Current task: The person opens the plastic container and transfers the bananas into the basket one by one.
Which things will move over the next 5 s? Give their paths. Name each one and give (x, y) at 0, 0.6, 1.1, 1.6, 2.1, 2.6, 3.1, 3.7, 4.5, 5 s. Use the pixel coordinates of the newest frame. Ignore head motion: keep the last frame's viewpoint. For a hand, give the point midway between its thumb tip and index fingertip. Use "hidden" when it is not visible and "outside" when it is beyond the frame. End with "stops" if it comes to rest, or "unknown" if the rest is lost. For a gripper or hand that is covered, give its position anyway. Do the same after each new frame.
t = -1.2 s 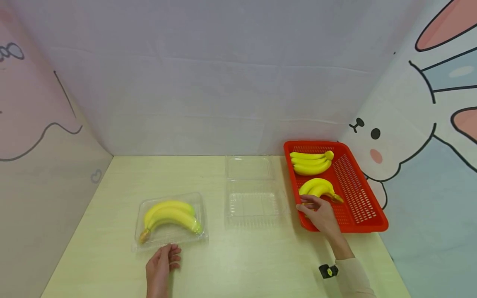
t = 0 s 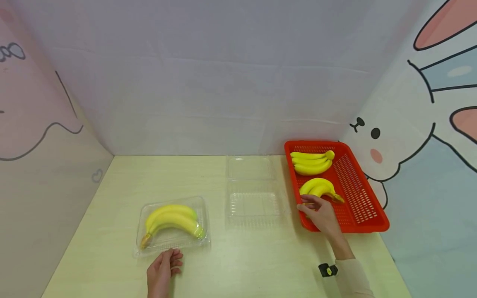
left hand: (175, 249) (175, 250) (171, 251) (165, 249) (159, 246) (154, 245) (149, 244) (138, 245) (127, 248) (127, 247)
right hand: (298, 201) (298, 200) (297, 198) (286, 199) (273, 201) (262, 205) (252, 210) (240, 217) (225, 226) (218, 230)

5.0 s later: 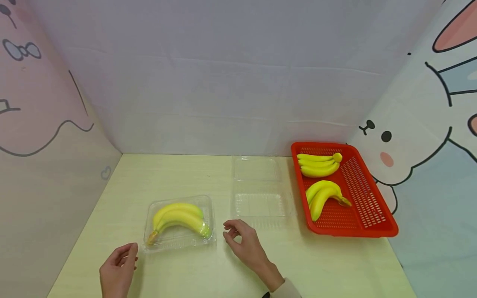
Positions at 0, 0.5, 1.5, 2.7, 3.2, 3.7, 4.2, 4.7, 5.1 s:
left hand: (133, 244) (137, 243) (140, 245) (140, 245) (138, 243) (138, 241) (137, 238) (134, 234) (134, 229)
right hand: (222, 231) (216, 234) (211, 236) (210, 236) (208, 240) (208, 239) (208, 238) (207, 236) (206, 234)

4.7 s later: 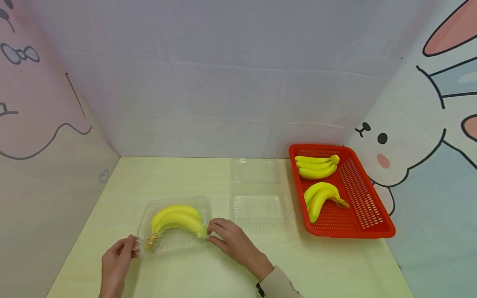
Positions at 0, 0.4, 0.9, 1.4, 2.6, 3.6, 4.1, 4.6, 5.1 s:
clear plastic clamshell container: (175, 224) (174, 224) (174, 224) (174, 223) (174, 221) (174, 215) (174, 212) (174, 209) (174, 208)
left hand: (133, 237) (133, 232) (138, 225) (141, 217) (146, 215) stops
right hand: (206, 239) (205, 237) (203, 235) (203, 231) (202, 211) (202, 187) (201, 179) (202, 174) (205, 171)

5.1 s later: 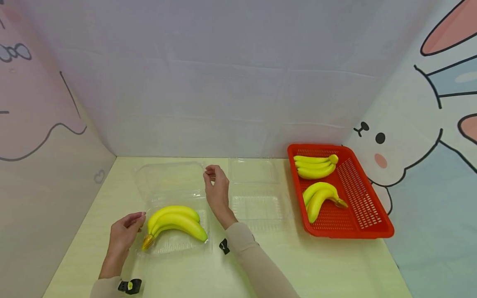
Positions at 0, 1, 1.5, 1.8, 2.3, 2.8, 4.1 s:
right hand: (203, 172) (205, 180) (206, 183) (206, 184) (206, 185) (207, 186) (188, 189)

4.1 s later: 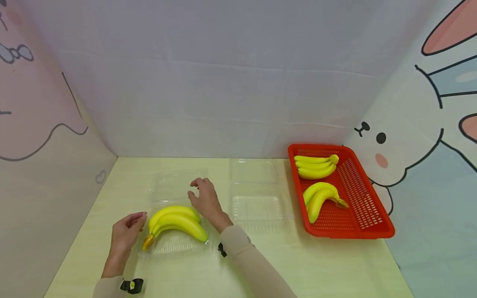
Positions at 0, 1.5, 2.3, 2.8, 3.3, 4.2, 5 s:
right hand: (188, 189) (161, 214) (151, 232) (147, 239) (145, 241) (141, 242) (140, 243)

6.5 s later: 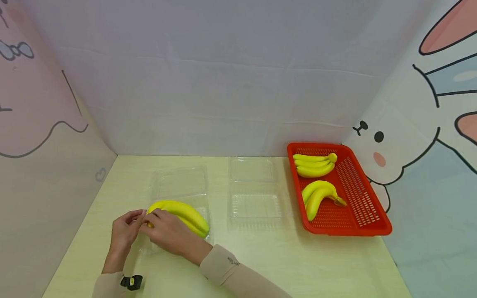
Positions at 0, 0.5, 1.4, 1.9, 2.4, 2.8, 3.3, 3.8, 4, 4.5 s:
bunch of yellow bananas: (178, 213) (180, 211) (168, 203) (178, 217) (178, 214) (179, 210) (185, 206) (194, 204) (198, 204) (208, 201)
right hand: (144, 229) (147, 224) (164, 212) (170, 208) (176, 203) (184, 198) (198, 194) (214, 191) (219, 190) (233, 188)

